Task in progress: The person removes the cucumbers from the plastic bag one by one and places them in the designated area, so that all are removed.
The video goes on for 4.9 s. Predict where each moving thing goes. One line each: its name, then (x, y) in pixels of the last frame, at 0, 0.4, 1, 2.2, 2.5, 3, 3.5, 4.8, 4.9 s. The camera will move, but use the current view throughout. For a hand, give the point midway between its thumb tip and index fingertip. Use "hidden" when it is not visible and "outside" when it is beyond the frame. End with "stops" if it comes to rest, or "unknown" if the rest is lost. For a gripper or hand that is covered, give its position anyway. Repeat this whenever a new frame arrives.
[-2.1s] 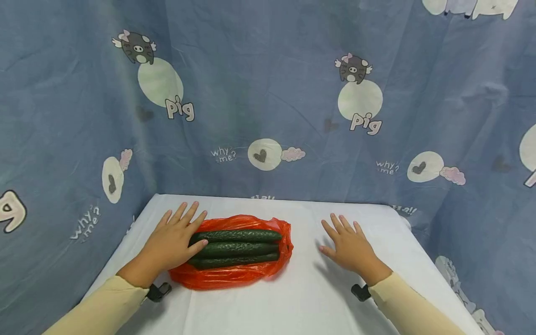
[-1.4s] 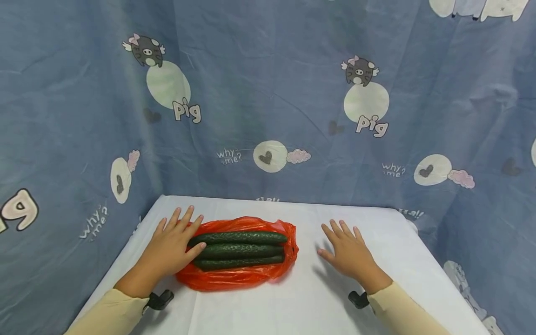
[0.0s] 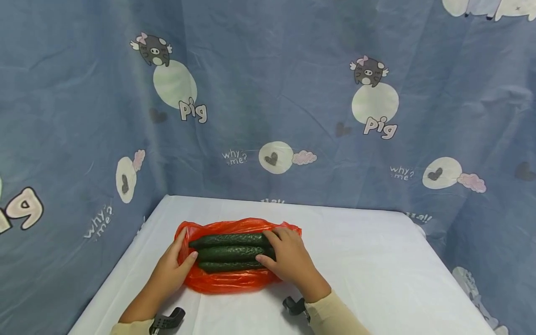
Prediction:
slender green cucumber: (241, 240) (241, 240) (241, 240) (241, 239) (242, 239) (245, 235) (254, 233) (298, 233) (302, 233)
right hand: (253, 242) (242, 242) (229, 238) (233, 238) (235, 238) (239, 239) (249, 237) (292, 236) (295, 236)

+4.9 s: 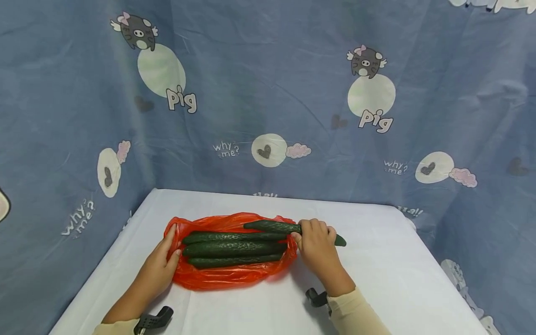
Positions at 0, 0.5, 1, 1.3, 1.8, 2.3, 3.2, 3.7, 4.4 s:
slender green cucumber: (295, 229) (314, 225) (331, 228) (340, 229) (350, 234) (352, 240) (351, 246) stops
right hand: (288, 231) (307, 228) (323, 228) (331, 228) (340, 233) (340, 239) (335, 246) (331, 238) (305, 230)

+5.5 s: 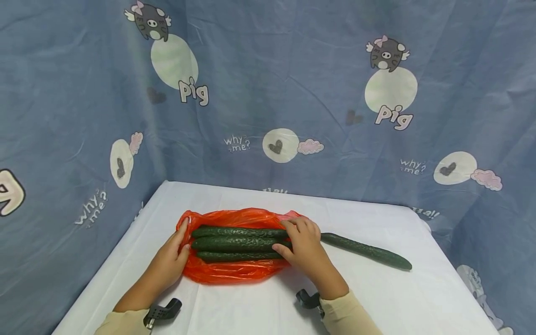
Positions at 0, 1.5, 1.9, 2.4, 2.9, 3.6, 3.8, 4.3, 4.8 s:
right hand: (269, 233) (234, 238) (233, 243) (236, 245) (238, 247) (241, 245) (243, 244) (242, 242) (238, 239)

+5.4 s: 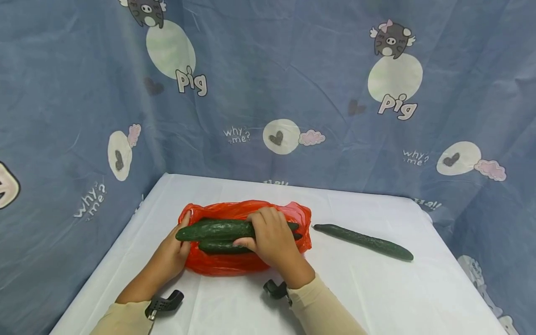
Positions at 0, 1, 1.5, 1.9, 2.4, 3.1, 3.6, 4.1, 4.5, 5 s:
thick green cucumber: (237, 231) (262, 221) (278, 222) (291, 223) (301, 228) (318, 234) (329, 238) (339, 239) (352, 238) (364, 240)
right hand: (236, 231) (259, 222) (274, 224) (283, 226) (292, 230) (311, 237) (321, 240) (332, 240) (341, 240) (352, 241)

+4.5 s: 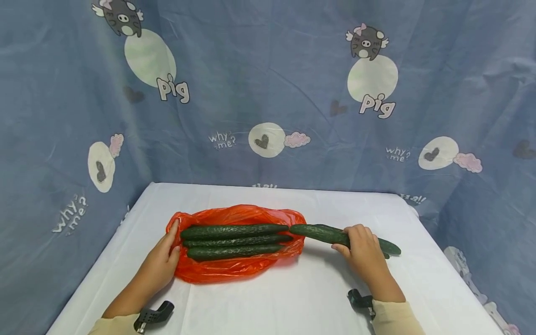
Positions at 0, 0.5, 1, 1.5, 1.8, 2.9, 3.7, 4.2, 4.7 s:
thick green cucumber: (340, 236) (352, 238) (356, 239) (357, 245) (358, 244) (357, 252) stops
right hand: (330, 239) (340, 239) (344, 240) (345, 243) (344, 243) (341, 250) (338, 249) (331, 240) (307, 231)

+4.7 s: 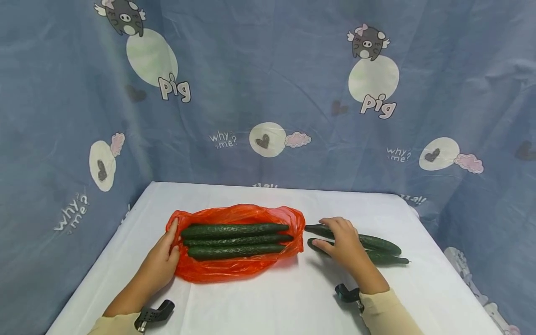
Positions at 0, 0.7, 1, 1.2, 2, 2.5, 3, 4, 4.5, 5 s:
right hand: (308, 231) (270, 228) (257, 227) (250, 227) (226, 229) (220, 233) (224, 233) (226, 232) (226, 231) (229, 225)

